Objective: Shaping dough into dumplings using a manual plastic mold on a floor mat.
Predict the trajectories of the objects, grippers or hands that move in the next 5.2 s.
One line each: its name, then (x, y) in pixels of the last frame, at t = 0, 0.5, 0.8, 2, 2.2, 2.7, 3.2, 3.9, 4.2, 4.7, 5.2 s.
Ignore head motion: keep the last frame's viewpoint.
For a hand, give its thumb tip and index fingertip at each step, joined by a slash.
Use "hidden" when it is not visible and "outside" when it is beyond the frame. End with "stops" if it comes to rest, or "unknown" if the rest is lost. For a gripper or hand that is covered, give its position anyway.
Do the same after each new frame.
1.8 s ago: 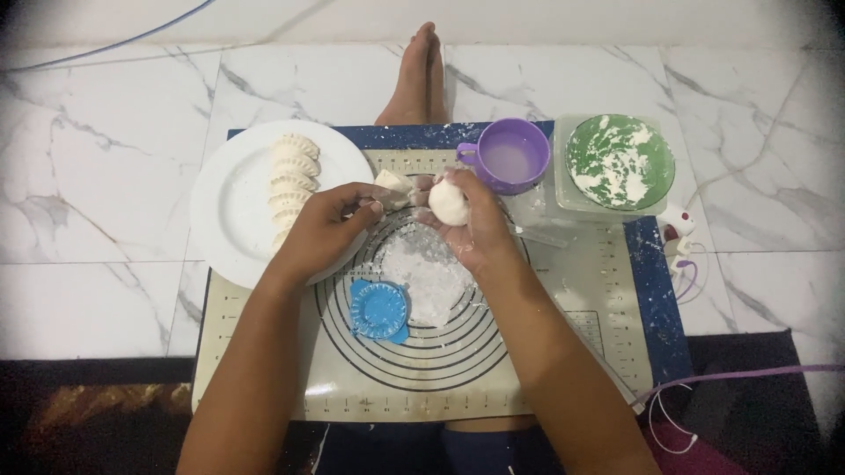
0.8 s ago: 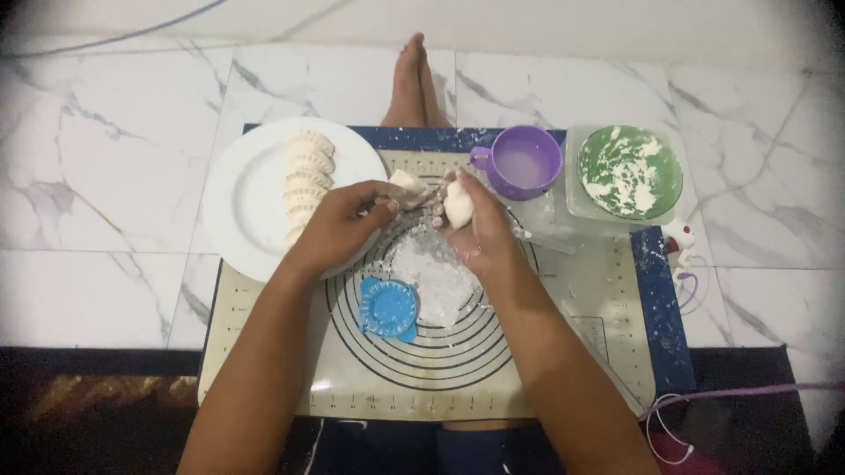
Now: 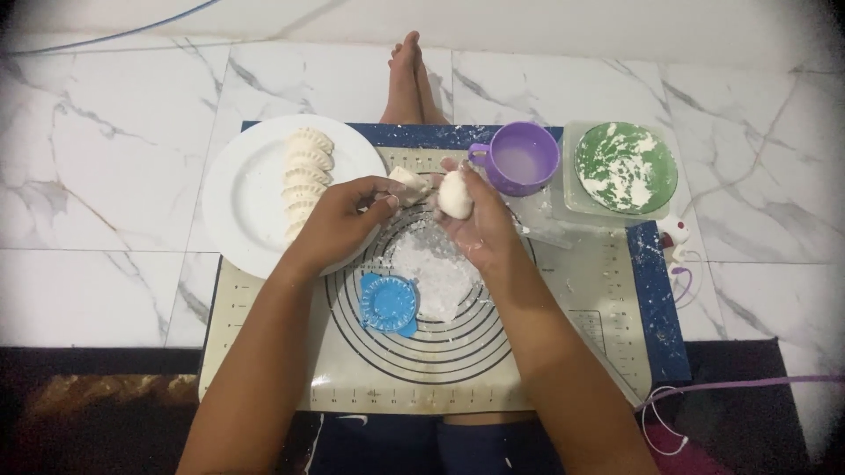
round ball of white dough: (454, 194) (471, 219) (461, 197) (518, 141) (515, 146) (544, 99) (506, 161) (465, 203) (445, 191) (485, 205) (471, 188)
right hand: (463, 167)/(448, 166) (469, 161)/(471, 206) (465, 166)/(459, 166) (515, 154)/(517, 134) (512, 158)/(513, 141) (537, 124)/(559, 81) (535, 116)/(499, 136) (465, 152)/(464, 191) (453, 167)/(446, 163) (503, 143)/(496, 193) (477, 153)/(460, 154)

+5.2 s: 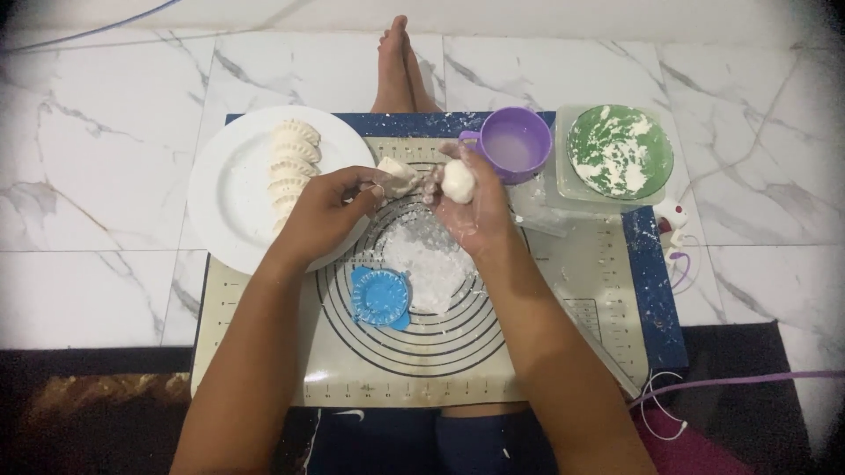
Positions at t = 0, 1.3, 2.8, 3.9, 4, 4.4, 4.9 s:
round ball of white dough: (458, 182) (473, 199) (477, 188) (471, 190) (480, 195) (463, 170) (458, 181)
left hand: (376, 193)/(384, 179) (377, 195)/(384, 183) (379, 196)/(388, 184) (379, 196)/(387, 184) (381, 195)/(389, 182) (380, 197)/(388, 183) (395, 209)/(403, 191)
right hand: (463, 146)/(446, 148) (492, 135)/(481, 181) (503, 135)/(482, 161) (477, 138)/(469, 163) (492, 131)/(483, 175) (473, 144)/(459, 145) (480, 150)/(464, 149)

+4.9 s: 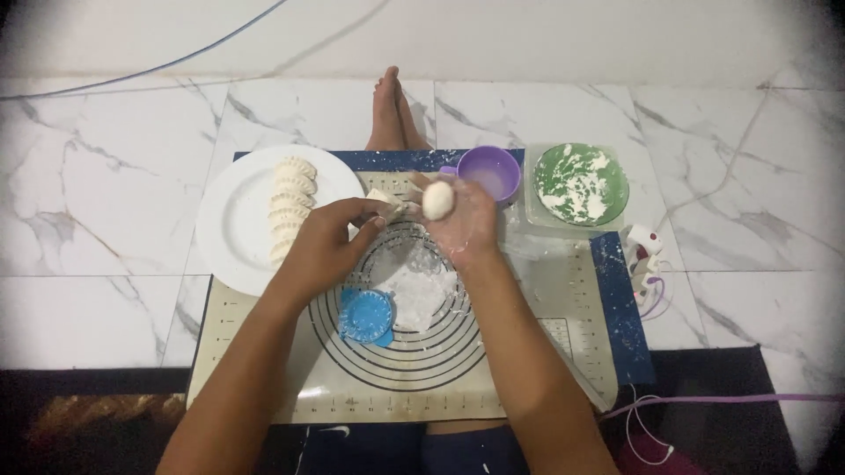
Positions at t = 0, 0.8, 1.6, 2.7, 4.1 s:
round ball of white dough: (437, 201) (429, 210) (432, 210) (427, 245) (355, 224)
left hand: (377, 225)/(385, 209) (359, 190)/(364, 176) (346, 184)/(353, 173) (440, 269)/(440, 209) (359, 174)/(357, 209)
right hand: (456, 173)/(442, 172) (436, 185)/(424, 177) (440, 174)/(428, 183) (505, 175)/(440, 145) (470, 168)/(426, 166)

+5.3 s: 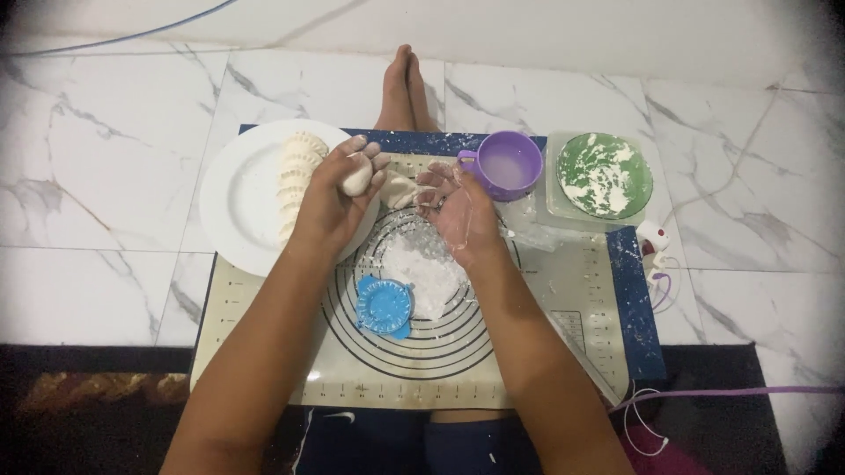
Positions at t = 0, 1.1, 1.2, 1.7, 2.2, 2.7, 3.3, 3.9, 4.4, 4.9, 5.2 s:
round ball of white dough: (355, 175) (349, 193) (347, 191) (351, 184) (382, 170) (380, 176) (362, 173) (340, 190) (352, 185) (354, 171) (344, 190)
left hand: (358, 157)/(361, 139) (331, 137)/(343, 179) (324, 132)/(341, 176) (345, 144)/(352, 160) (373, 154)/(384, 144) (373, 155)/(386, 150) (329, 133)/(368, 147) (311, 129)/(335, 177) (341, 140)/(352, 164) (346, 138)/(367, 142) (331, 137)/(338, 177)
right hand: (461, 167)/(434, 166) (450, 168)/(429, 168) (451, 168)/(429, 170) (449, 168)/(427, 169) (418, 191)/(419, 158) (426, 193)/(422, 155) (421, 194)/(417, 171) (417, 197)/(411, 180) (412, 198)/(408, 186) stops

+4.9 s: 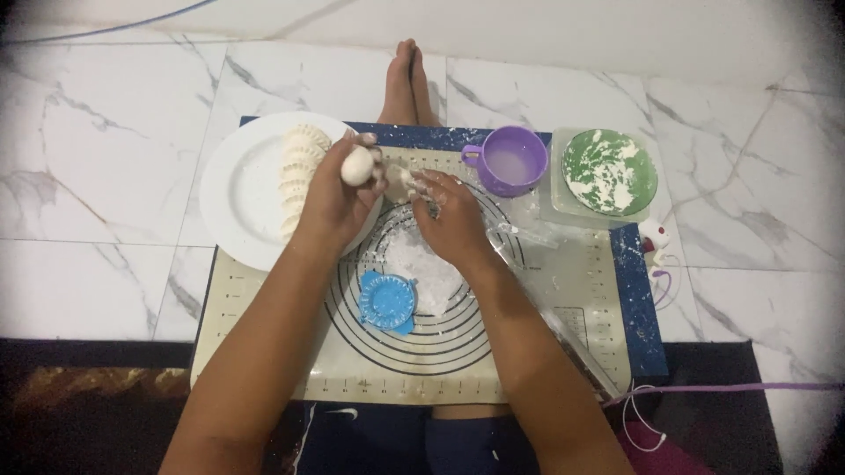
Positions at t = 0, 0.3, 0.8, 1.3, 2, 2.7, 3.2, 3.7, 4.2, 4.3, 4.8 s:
round ball of white dough: (357, 166) (346, 185) (348, 163) (358, 157) (354, 176) (414, 184) (415, 185) (419, 175) (424, 185) (425, 186) (429, 178)
left hand: (349, 132)/(370, 137) (334, 131)/(341, 172) (342, 131)/(350, 133) (328, 120)/(357, 128) (340, 129)/(361, 155) (419, 180)/(409, 158) (420, 183)/(404, 160) (421, 179)/(412, 154) (421, 191)/(412, 164) (424, 192)/(412, 164) (427, 188)/(413, 156)
right hand: (414, 193)/(409, 183) (412, 195)/(407, 184) (413, 196)/(408, 188) (413, 195)/(409, 186) (417, 194)/(413, 180) (401, 197)/(418, 167) (401, 199)/(421, 167) (410, 191)/(430, 157) (427, 180)/(432, 176) (426, 180)/(430, 180) (433, 169)/(436, 170)

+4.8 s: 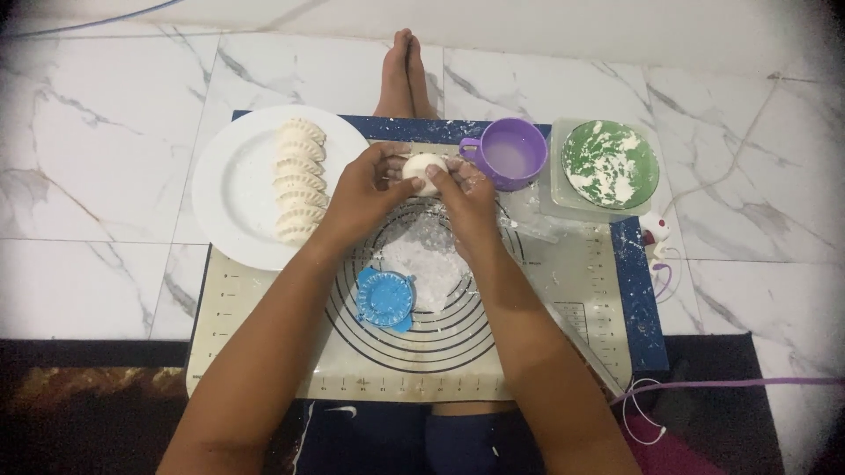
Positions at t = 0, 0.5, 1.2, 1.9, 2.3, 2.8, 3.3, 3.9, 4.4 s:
round ball of white dough: (425, 174) (422, 189) (421, 188) (424, 187) (426, 180) (419, 187) (422, 191) (425, 192) (423, 185)
right hand: (430, 165)/(432, 165) (421, 175)/(423, 183) (425, 175)/(430, 174) (426, 169)/(427, 174) (440, 161)/(439, 154) (427, 166)/(426, 170) (425, 174)/(428, 180) (423, 171)/(423, 175) (427, 168)/(425, 173)

